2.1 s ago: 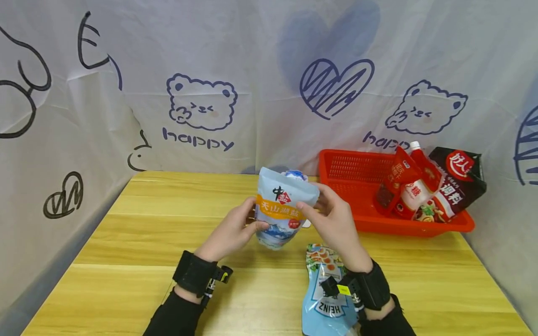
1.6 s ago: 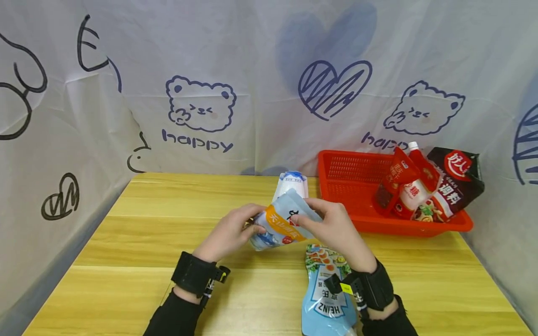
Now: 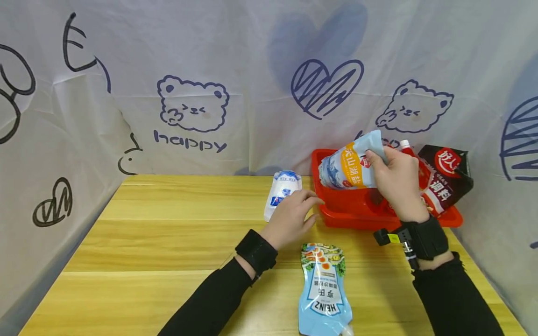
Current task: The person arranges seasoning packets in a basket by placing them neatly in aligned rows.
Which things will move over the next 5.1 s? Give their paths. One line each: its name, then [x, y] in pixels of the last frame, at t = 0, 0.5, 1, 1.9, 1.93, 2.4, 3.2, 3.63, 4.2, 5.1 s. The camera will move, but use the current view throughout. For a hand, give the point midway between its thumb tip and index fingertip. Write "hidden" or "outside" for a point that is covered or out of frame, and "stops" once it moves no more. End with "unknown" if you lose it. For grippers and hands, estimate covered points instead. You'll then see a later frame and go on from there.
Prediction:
light blue salt pouch with orange band: [351, 166] [359, 170] [364, 181] [367, 182] [368, 182] [373, 180] stops
blue Heinz salad dressing pouch: [324, 289] [324, 289] [324, 289] [324, 289] [324, 289] [324, 289] [324, 289] [324, 289] [325, 289] [307, 273]
left hand: [316, 207] [329, 214] [328, 214] [328, 214] [328, 214] [327, 213] [325, 218] [312, 227] [316, 251] [302, 232]
right hand: [360, 151] [361, 156] [362, 164] [370, 159] [371, 159] [361, 181] [340, 213] stops

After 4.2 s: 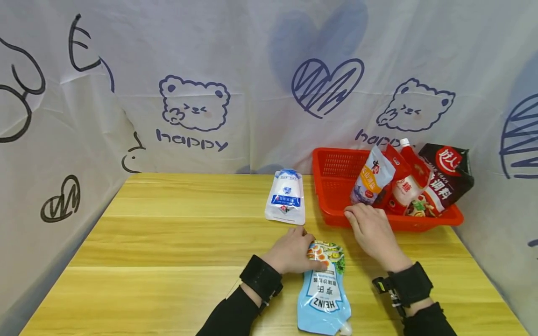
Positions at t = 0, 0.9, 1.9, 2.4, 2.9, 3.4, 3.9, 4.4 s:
blue Heinz salad dressing pouch: [324, 286] [306, 270] [273, 231] [273, 220] [277, 216] [284, 225] [283, 231] [277, 212]
left hand: [316, 249] [302, 229] [263, 195] [255, 188] [257, 186] [267, 196] [268, 197] [251, 184]
right hand: [339, 211] [339, 212] [311, 202] [277, 208] [279, 211] [284, 220] [282, 222] [297, 196]

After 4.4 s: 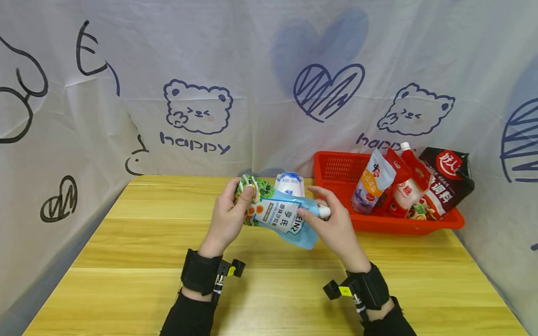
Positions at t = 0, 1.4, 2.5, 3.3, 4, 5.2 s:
blue Heinz salad dressing pouch: [279, 214] [284, 224] [288, 210] [283, 224] [286, 238] [345, 164]
left hand: [254, 186] [266, 216] [267, 211] [275, 209] [282, 217] [317, 203]
right hand: [299, 198] [299, 209] [300, 202] [291, 213] [298, 209] [360, 139]

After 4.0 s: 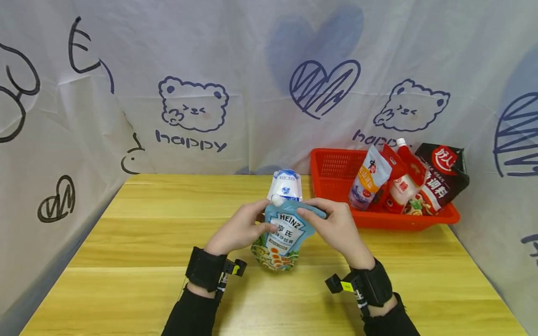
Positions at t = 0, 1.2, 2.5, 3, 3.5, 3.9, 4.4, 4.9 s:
blue Heinz salad dressing pouch: [282, 235] [341, 161] [349, 179] [348, 181] [350, 180] [353, 176] stops
left hand: [279, 214] [314, 200] [326, 211] stops
right hand: [295, 206] [356, 135] [351, 149] [349, 156] [354, 157] [356, 163] [338, 199] [334, 206]

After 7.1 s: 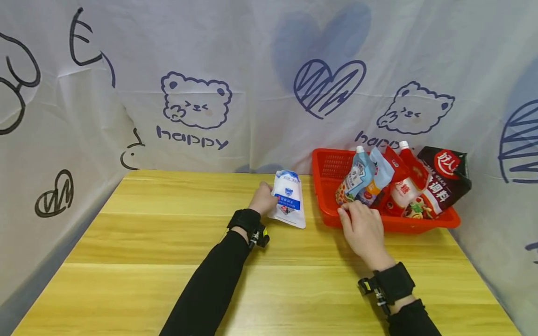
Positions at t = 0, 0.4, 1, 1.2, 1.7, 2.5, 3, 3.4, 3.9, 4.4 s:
white salt pouch with blue band: [288, 198] [282, 203] [272, 204] [273, 202] [281, 200] [287, 205] [288, 201] [283, 203] [278, 210] [279, 219]
left hand: [272, 192] [266, 194] [254, 196] [253, 195] [257, 193] [262, 196] [270, 197] [266, 196] [264, 200] [267, 207]
right hand: [335, 207] [335, 207] [335, 207] [335, 204] [314, 190] [300, 188] [306, 184] [300, 187] [302, 187] [297, 198]

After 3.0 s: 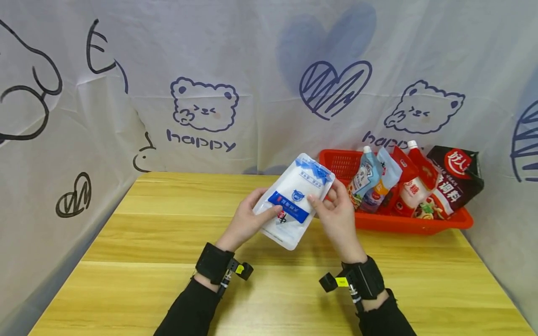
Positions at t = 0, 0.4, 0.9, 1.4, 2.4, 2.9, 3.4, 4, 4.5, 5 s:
white salt pouch with blue band: [294, 201] [289, 203] [285, 210] [286, 218] [286, 201] [283, 200] [286, 207] [290, 214] [287, 208] [290, 196]
right hand: [313, 184] [307, 187] [308, 187] [303, 198] [312, 188] [309, 189] [302, 195] [295, 208] [297, 204] [302, 197]

